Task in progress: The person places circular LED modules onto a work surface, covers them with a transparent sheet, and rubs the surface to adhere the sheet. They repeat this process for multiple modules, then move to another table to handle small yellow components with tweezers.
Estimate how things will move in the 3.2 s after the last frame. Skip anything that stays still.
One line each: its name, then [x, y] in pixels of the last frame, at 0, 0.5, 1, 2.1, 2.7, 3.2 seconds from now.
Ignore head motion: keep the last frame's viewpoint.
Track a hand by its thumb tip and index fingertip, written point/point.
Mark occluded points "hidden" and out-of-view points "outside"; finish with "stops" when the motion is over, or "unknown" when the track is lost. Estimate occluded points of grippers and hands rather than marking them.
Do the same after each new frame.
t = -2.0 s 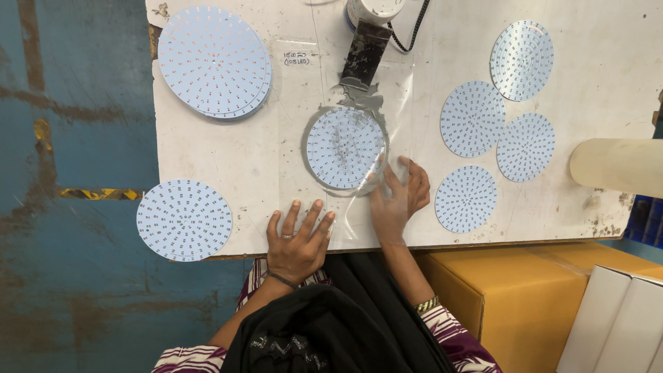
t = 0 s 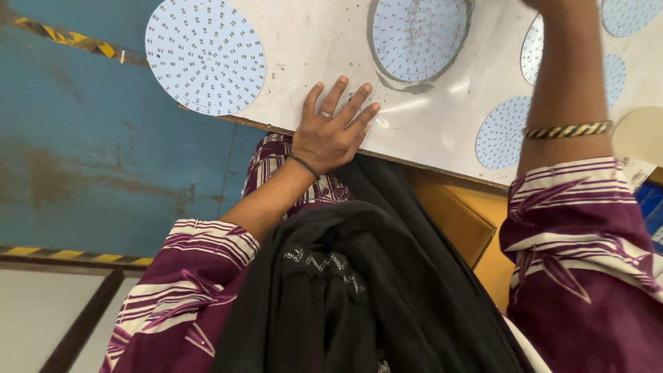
black flat scraper: hidden hidden hidden [395, 43] [423, 32] [446, 23]

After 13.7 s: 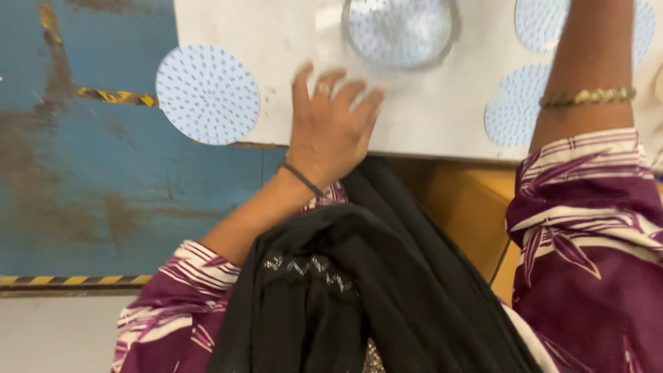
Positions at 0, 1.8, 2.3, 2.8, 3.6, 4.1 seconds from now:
round pale blue LED board: [400, 25] [400, 25] [369, 153] [411, 163] outside outside

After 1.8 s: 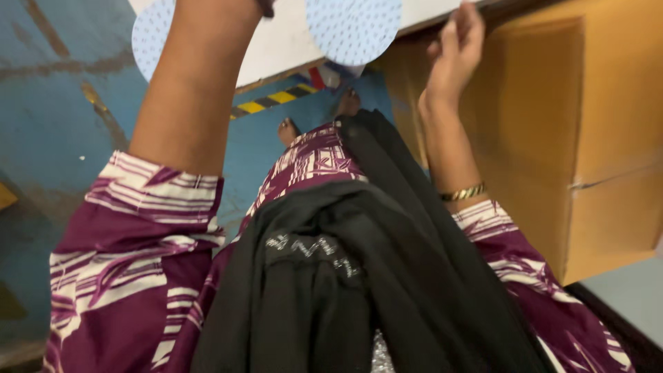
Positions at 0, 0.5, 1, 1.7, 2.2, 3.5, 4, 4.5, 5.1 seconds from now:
round pale blue LED board: [353, 19] [354, 22] [407, 10] outside outside outside stops
round pale blue LED board: hidden hidden hidden outside outside outside outside [434, 10] [445, 24]
right hand: [446, 26]/[456, 6] [383, 54]/[376, 39] [424, 59]/[423, 43] outside outside outside outside [486, 29]/outside outside

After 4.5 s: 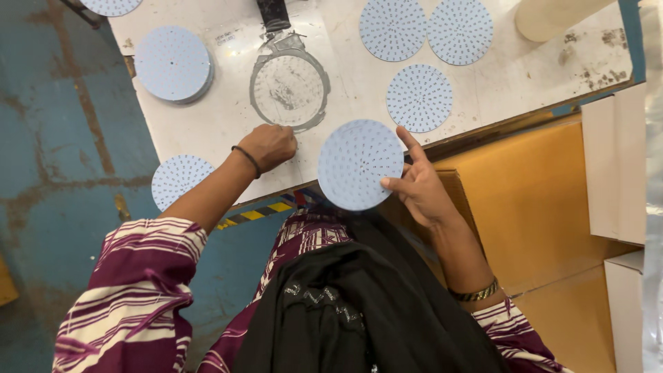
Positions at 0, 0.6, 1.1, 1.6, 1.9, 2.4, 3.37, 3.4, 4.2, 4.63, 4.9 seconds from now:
round pale blue LED board: [360, 165] [376, 169] [357, 181] [350, 185] [350, 185] [355, 183] [349, 179] [348, 180] [354, 166] [353, 159] [360, 164]
left hand: [285, 147]/[279, 146] [285, 166]/[270, 146] [331, 186]/[349, 173] [327, 201]/[345, 180] [343, 215]/[349, 190] [350, 219]/[353, 185] [345, 212]/[345, 194] [344, 211]/[344, 192] [308, 194]/[303, 179] [269, 156]/[268, 151] [272, 165]/[267, 156]
right hand: [383, 182]/[397, 129] [410, 151]/[401, 152] [385, 156]/[376, 150] [373, 159]/[374, 147] [367, 179]/[366, 170] [363, 185]/[363, 176] [360, 186]/[363, 180] [362, 187]/[364, 181] [379, 182]/[371, 176] [380, 174]/[372, 168] [385, 176]/[379, 168]

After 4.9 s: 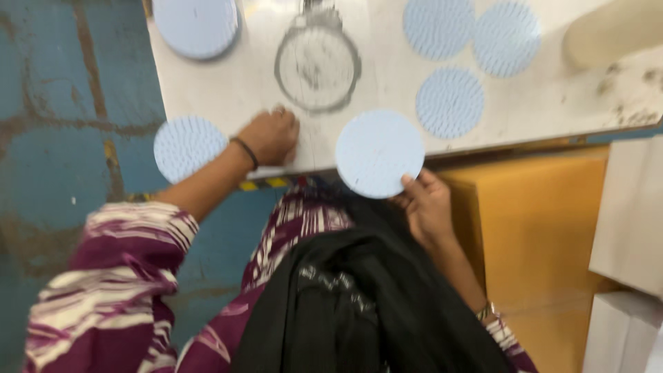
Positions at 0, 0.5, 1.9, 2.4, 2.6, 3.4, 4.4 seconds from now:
round pale blue LED board: [380, 153] [404, 168] [393, 169] [402, 169] [407, 171] [348, 154] [335, 105]
transparent stencil sheet with gray paste ring: [317, 67] [317, 67] [317, 67] [317, 67] [317, 67] [315, 45] [313, 53]
right hand: [408, 172]/[402, 163] [426, 189]/[422, 183] [417, 186]/[413, 182] [425, 189]/[420, 184] [430, 194]/[425, 187] [377, 162]/[372, 151] [352, 137]/[364, 101]

